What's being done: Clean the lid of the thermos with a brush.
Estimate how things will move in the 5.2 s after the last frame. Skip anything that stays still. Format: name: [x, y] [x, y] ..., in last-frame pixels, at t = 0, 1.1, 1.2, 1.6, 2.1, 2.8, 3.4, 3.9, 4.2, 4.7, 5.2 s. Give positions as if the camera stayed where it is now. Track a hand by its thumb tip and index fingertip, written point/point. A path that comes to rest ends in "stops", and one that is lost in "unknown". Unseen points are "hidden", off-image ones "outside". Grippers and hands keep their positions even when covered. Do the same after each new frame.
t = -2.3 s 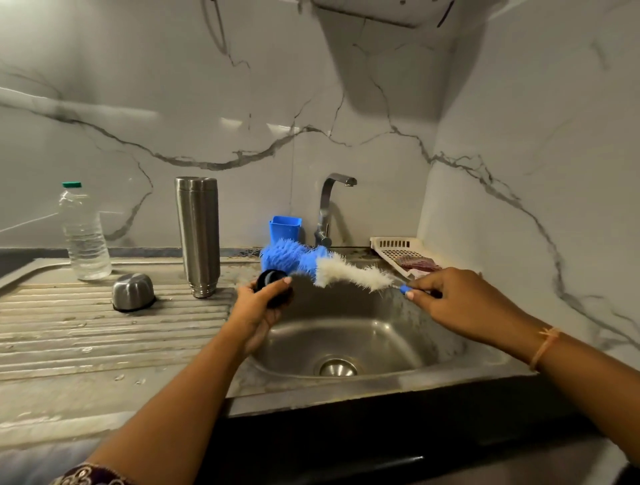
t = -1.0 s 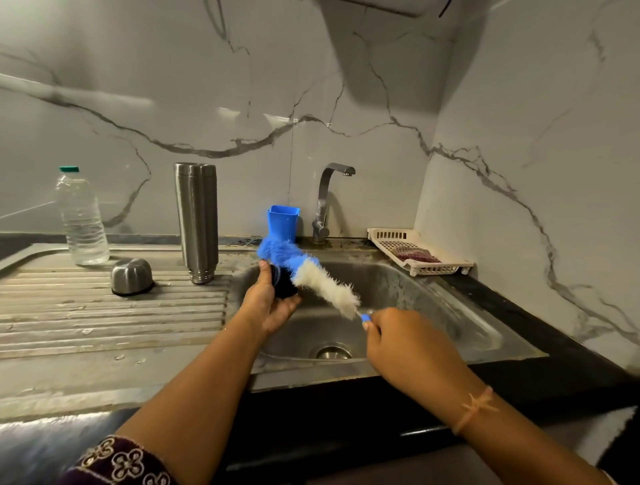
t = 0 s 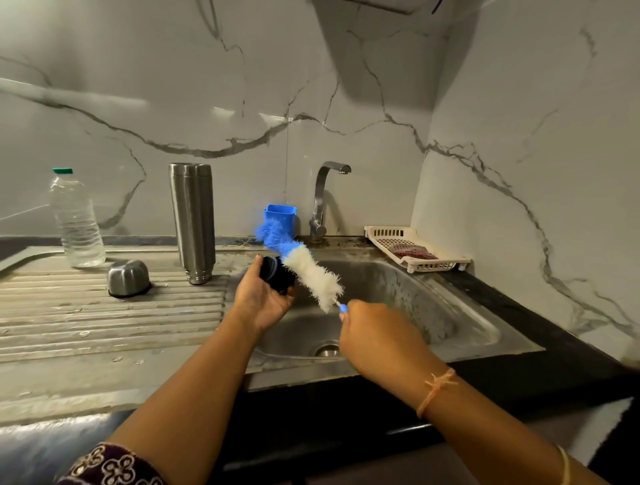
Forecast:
blue and white bottle brush: [316, 278] [329, 282] [324, 281] [316, 300] [329, 287] [313, 305] [328, 285] [327, 292] [331, 291] [325, 288] [316, 301]
black thermos stopper lid: [277, 274] [267, 273] [271, 274] [262, 277] [276, 270] [262, 280] [284, 278] [283, 281] [286, 283] [286, 278] [271, 279]
left hand: [262, 257]/[289, 260] [258, 257]/[270, 267] [261, 255]/[275, 262] [255, 255]/[268, 264] [267, 252]/[279, 264] [254, 252]/[273, 263] [276, 251]/[294, 269] [274, 257]/[292, 267] [270, 258]/[293, 275] [272, 260]/[294, 266] [264, 256]/[282, 267]
right hand: [344, 310]/[345, 315] [360, 308]/[370, 332] [357, 305]/[366, 326] [346, 331]/[353, 350] [354, 312]/[353, 333] [340, 333]/[350, 354] [351, 315]/[356, 331] [352, 318]/[354, 334] [356, 323]/[363, 340] [350, 318]/[349, 328] [341, 332]/[348, 353]

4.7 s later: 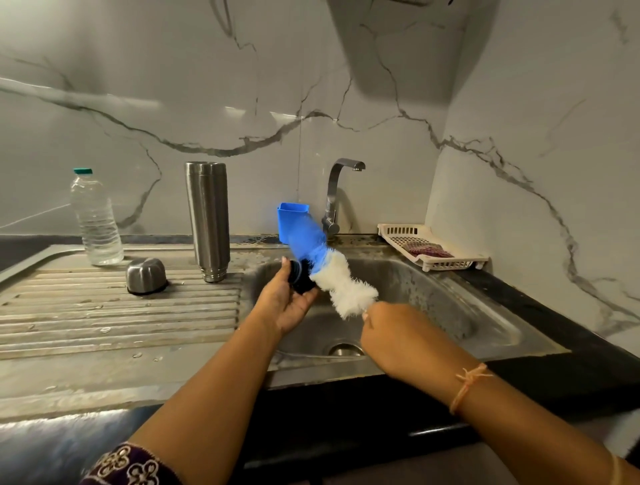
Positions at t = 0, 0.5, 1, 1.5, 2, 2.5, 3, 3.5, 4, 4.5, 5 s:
blue and white bottle brush: [342, 286] [333, 299] [325, 317] [337, 314] [341, 318] [350, 292] [339, 322] [331, 338] [344, 254] [343, 273] [346, 282]
black thermos stopper lid: [301, 276] [285, 277] [267, 282] [279, 287] [281, 285] [295, 281] [279, 284] [270, 288] [299, 277] [289, 269] [287, 273]
left hand: [287, 258]/[309, 264] [279, 254]/[296, 265] [261, 256]/[281, 261] [279, 258]/[291, 265] [254, 259]/[292, 263] [280, 261]/[294, 263] [271, 263]/[283, 266] [272, 263]/[284, 267] [309, 259]/[291, 260] [307, 280]/[262, 239] [299, 283]/[260, 244]
right hand: [368, 317]/[366, 327] [359, 331]/[366, 352] [355, 348]/[364, 372] [364, 341]/[376, 367] [368, 348]/[379, 374] [374, 323]/[377, 337] [372, 354]/[369, 363] [363, 375]/[356, 368] [370, 273]/[369, 286] [372, 290]/[383, 313] [374, 298]/[387, 322]

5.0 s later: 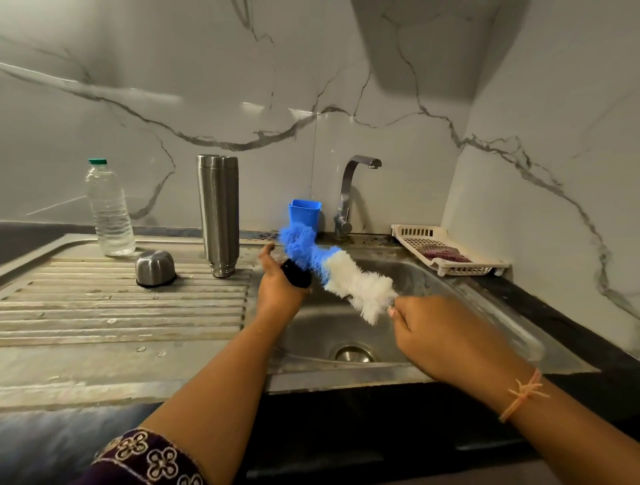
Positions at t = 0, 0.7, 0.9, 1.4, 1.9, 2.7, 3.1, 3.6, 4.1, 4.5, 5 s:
blue and white bottle brush: [357, 285] [345, 288] [344, 301] [358, 236] [354, 245] [355, 250] [339, 251] [367, 244] [372, 237] [369, 241] [356, 243]
black thermos stopper lid: [296, 272] [292, 271] [295, 267] [303, 258] [311, 270] [304, 279] [305, 276] [330, 274] [342, 279] [343, 281] [337, 280]
left hand: [308, 283]/[269, 241] [311, 277]/[265, 241] [295, 263]/[265, 247] [318, 277]/[303, 242] [335, 280]/[318, 261] [313, 255]/[311, 264] [315, 254]/[304, 259] [345, 265]/[329, 256] [330, 255]/[333, 270] [335, 258]/[335, 270] [352, 298]/[338, 264]
right hand: [386, 303]/[399, 330] [375, 309]/[390, 340] [373, 322]/[391, 352] [379, 261]/[378, 276] [366, 271]/[360, 279] [369, 273]/[365, 284] [346, 279]/[343, 291] [347, 256]/[345, 257] [349, 255]/[351, 255] [351, 258]/[347, 260] [352, 256]/[340, 262]

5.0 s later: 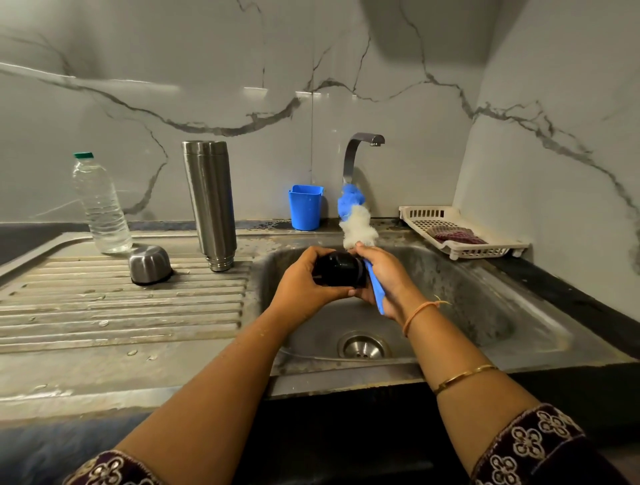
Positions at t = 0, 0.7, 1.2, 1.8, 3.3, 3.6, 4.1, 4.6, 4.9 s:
blue and white bottle brush: [358, 229] [354, 234] [337, 264] [324, 245] [321, 250] [340, 220] [344, 244] [352, 245] [353, 245]
black thermos stopper lid: [339, 270] [310, 264] [283, 258] [305, 262] [296, 263] [307, 255] [309, 265] [304, 269] [298, 273]
left hand: [355, 290]/[339, 253] [337, 278]/[305, 255] [303, 263]/[279, 254] [330, 267]/[306, 251] [322, 270]/[296, 253] [326, 270]/[305, 242] [326, 282]/[301, 251] [328, 267]/[305, 253] [319, 262]/[304, 263]
right hand: [355, 243]/[342, 251] [385, 259]/[374, 271] [367, 281]/[379, 318] [350, 268]/[352, 281] [339, 270]/[337, 275] [352, 235]/[347, 252] [352, 266]/[348, 277] [362, 276]/[353, 285] [363, 274]/[355, 283]

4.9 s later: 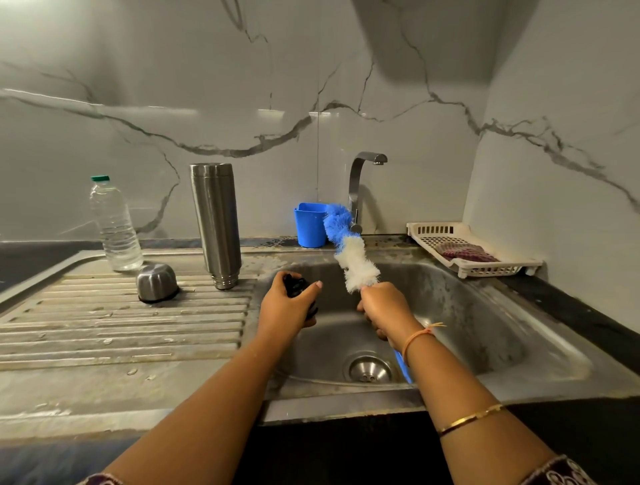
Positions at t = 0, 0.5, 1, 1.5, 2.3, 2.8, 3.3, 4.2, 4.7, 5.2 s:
blue and white bottle brush: [356, 263] [354, 261] [351, 262] [319, 275] [326, 271] [348, 260] [344, 263] [339, 264] [343, 262] [348, 265]
black thermos stopper lid: [299, 292] [305, 281] [303, 298] [289, 290] [300, 286] [301, 287] [286, 282] [204, 283] [212, 287] [209, 286]
left hand: [320, 281]/[305, 282] [329, 281]/[301, 258] [327, 311]/[289, 265] [311, 298]/[264, 259] [325, 290]/[266, 242] [324, 300]/[296, 269] [309, 288]/[280, 261] [229, 293]/[198, 272] [236, 296]/[202, 268] [163, 267]/[139, 257]
right hand: [366, 293]/[358, 303] [365, 285]/[358, 297] [363, 286]/[357, 297] [340, 295]/[344, 321] [342, 292]/[344, 315] [360, 282]/[353, 299] [357, 286]/[353, 310] [351, 287]/[357, 310] [354, 284]/[358, 306] [358, 287]/[361, 310]

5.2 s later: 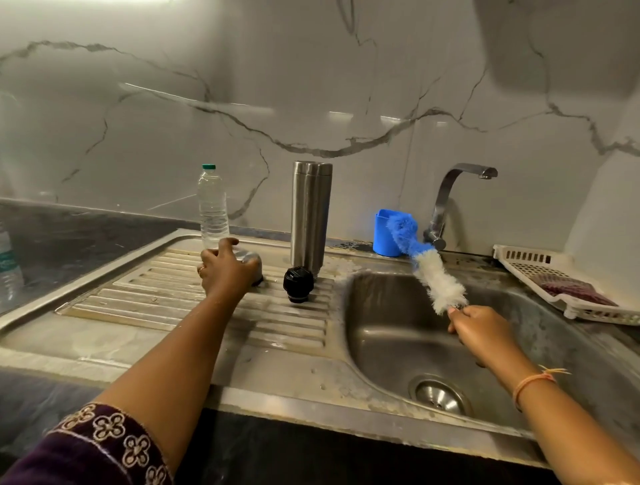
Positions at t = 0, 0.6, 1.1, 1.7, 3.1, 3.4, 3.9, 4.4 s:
blue and white bottle brush: [440, 282] [439, 281] [435, 278] [455, 262] [421, 181] [427, 169] [435, 168] [436, 167]
steel thermos cup cap: [251, 267] [247, 267] [304, 300] [379, 295] [388, 301] stops
left hand: [256, 254]/[235, 242] [261, 272]/[242, 250] [320, 288]/[289, 298] [382, 275]/[378, 288] [387, 278]/[373, 289] [388, 277]/[373, 289] [387, 277]/[371, 288] [388, 279]/[376, 291]
right hand: [450, 307]/[450, 333] [450, 311]/[454, 333] [460, 318]/[463, 330] [477, 297]/[474, 301] [460, 160]/[470, 169] [474, 152]/[485, 160] [478, 158]/[489, 157] [480, 168]/[488, 168]

